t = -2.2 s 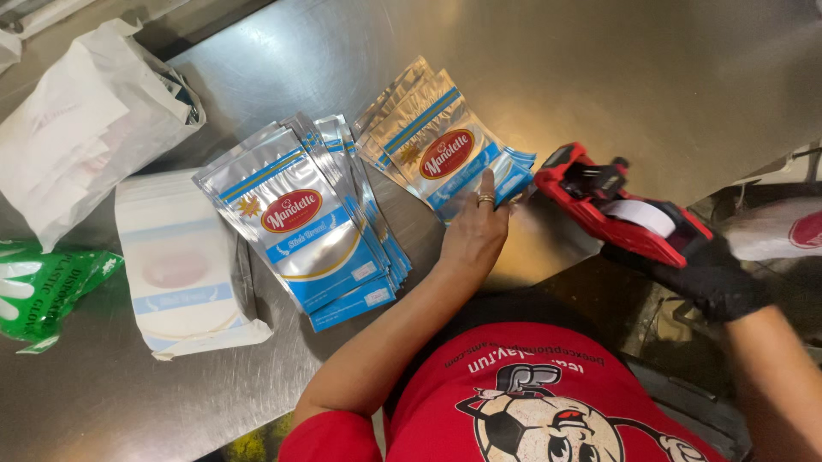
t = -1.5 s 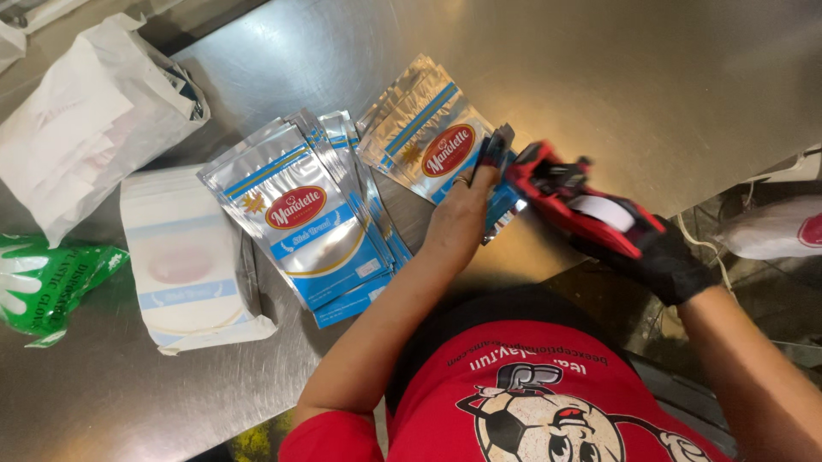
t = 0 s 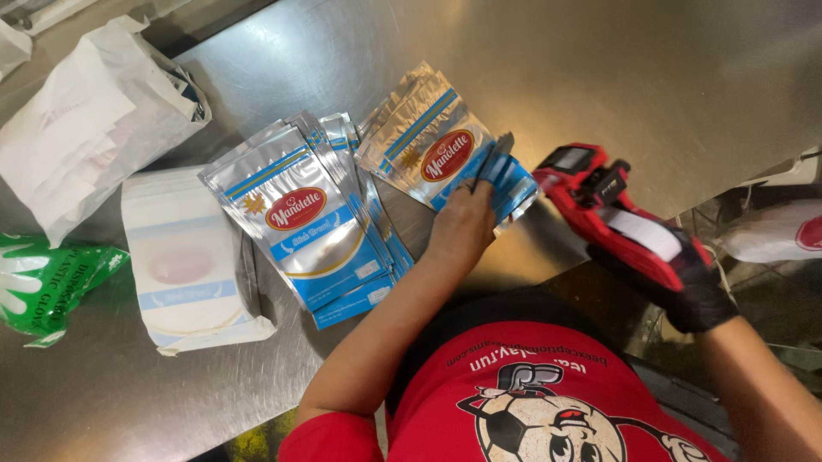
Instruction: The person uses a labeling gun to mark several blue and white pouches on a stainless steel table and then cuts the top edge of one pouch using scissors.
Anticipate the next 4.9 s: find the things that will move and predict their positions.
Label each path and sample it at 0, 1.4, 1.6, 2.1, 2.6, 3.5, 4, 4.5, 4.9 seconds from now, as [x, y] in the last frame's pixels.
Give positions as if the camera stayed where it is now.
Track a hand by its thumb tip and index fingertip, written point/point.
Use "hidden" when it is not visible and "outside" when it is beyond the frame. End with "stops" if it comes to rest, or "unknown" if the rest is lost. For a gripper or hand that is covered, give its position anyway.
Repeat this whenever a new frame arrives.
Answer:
red labeling gun: [606, 212] [591, 212] [565, 213] [543, 218] [610, 219] [494, 197] [494, 216] [436, 206] [500, 216]
thick bunch of blue and silver pouches: [441, 148] [297, 102] [211, 112] [265, 200] [260, 221] stops
thin bunch of blue and silver pouches: hidden [475, 136] [475, 136] [475, 136] [475, 117] [420, 118] [410, 127] stops
left hand: [483, 208]/[487, 189] [292, 141]/[287, 128] [224, 215]/[213, 203] [351, 298]/[329, 290] [417, 98]/[405, 69] [468, 205]/[460, 180] [460, 189]/[450, 193] [438, 188]/[440, 176] [463, 210]/[449, 188]
right hand: [604, 260]/[613, 225] [596, 241]/[596, 202] [590, 240]/[596, 199] [573, 235]/[578, 201] [607, 246]/[625, 209] [561, 233]/[568, 194] [571, 239]/[584, 205] [545, 213]/[550, 186] [594, 229]/[601, 186]

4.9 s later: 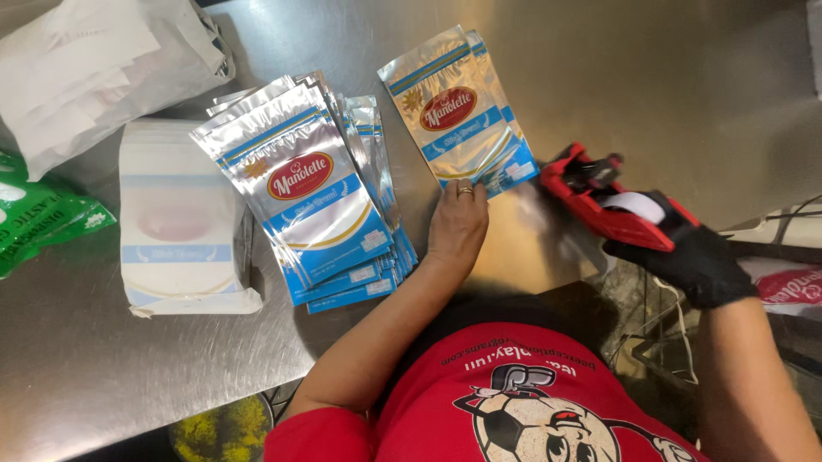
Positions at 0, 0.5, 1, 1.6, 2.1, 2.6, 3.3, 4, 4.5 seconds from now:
red labeling gun: [606, 203] [641, 185] [707, 259] [576, 207] [516, 155] stops
thin bunch of blue and silver pouches: [459, 115] [493, 127] [641, 137] [385, 160] [252, 380] outside [255, 195] [306, 192] [295, 206]
red-handled scissors: hidden hidden hidden hidden outside outside [514, 110] [500, 206] [483, 237]
left hand: [486, 210]/[476, 186] [493, 200]/[493, 193] [580, 172]/[570, 152] [377, 258]/[384, 235] unknown
right hand: [610, 248]/[621, 209] [625, 233]/[653, 211] [679, 301]/[719, 294] [595, 259]/[607, 238] [417, 271]/[411, 225] [430, 139]/[435, 113] [542, 86]/[549, 68] [540, 220]/[542, 188] [517, 254]/[526, 233]

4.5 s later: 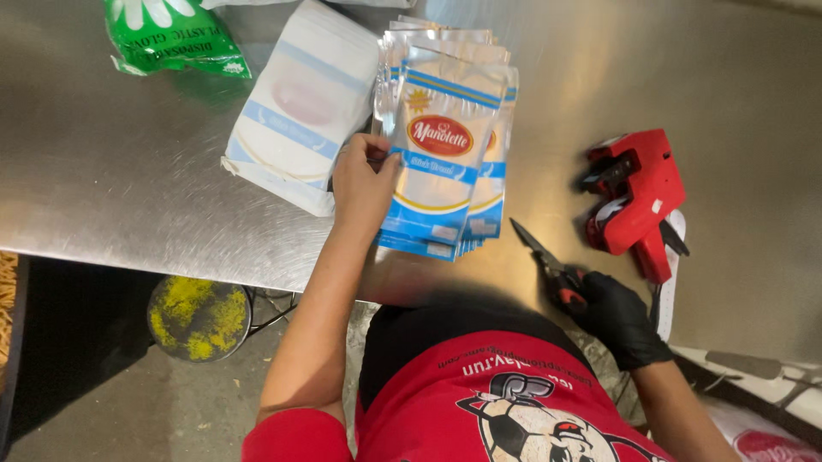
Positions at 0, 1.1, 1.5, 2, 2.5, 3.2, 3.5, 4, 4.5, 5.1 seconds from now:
thin bunch of blue and silver pouches: [441, 148] [498, 176] [497, 177] [499, 173] [498, 171] [498, 167] [498, 164] [509, 173] [513, 174] [517, 180]
red-handled scissors: [552, 266] [558, 264] [558, 265] [562, 266] [561, 265] [565, 266] [566, 265] [567, 266] [568, 268] [573, 271]
left hand: [398, 156]/[382, 145] [454, 175]/[448, 173] [452, 174]/[450, 164] [451, 169]/[448, 162] [455, 167]/[454, 157] [455, 160]/[447, 138] [457, 158]/[446, 139] [471, 166]/[454, 144] [470, 166]/[455, 145] [474, 171]/[461, 150]
right hand: [563, 296]/[578, 282] [565, 301]/[561, 296] [568, 299]/[565, 299] [568, 304]/[566, 299] [568, 289]/[564, 298] [575, 291]/[569, 298] [576, 290]/[570, 299] [577, 296]/[569, 298] [579, 299]/[570, 301] [587, 299]/[577, 307]

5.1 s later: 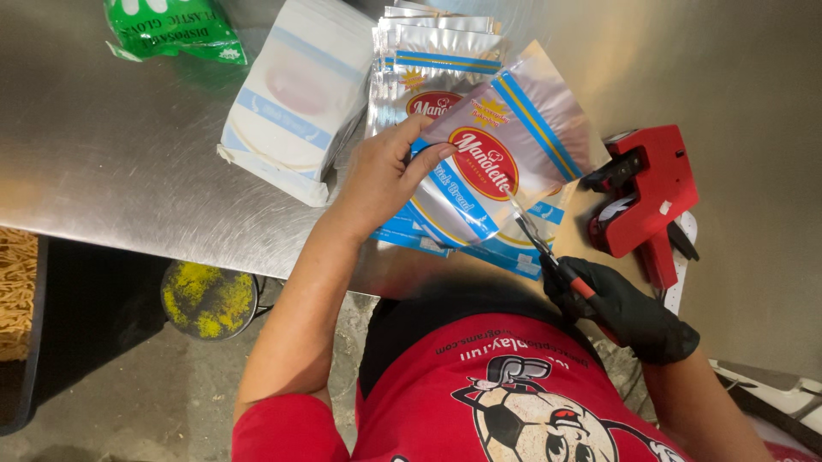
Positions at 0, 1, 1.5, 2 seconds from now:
thin bunch of blue and silver pouches: [485, 159] [492, 165] [500, 171] [499, 162]
left hand: [450, 151]/[438, 130] [453, 140]/[444, 137] [462, 144]/[454, 138] [459, 136]/[448, 134]
right hand: [569, 289]/[562, 297] [564, 292]/[562, 301] [566, 285]/[568, 302] [573, 292]/[577, 310]

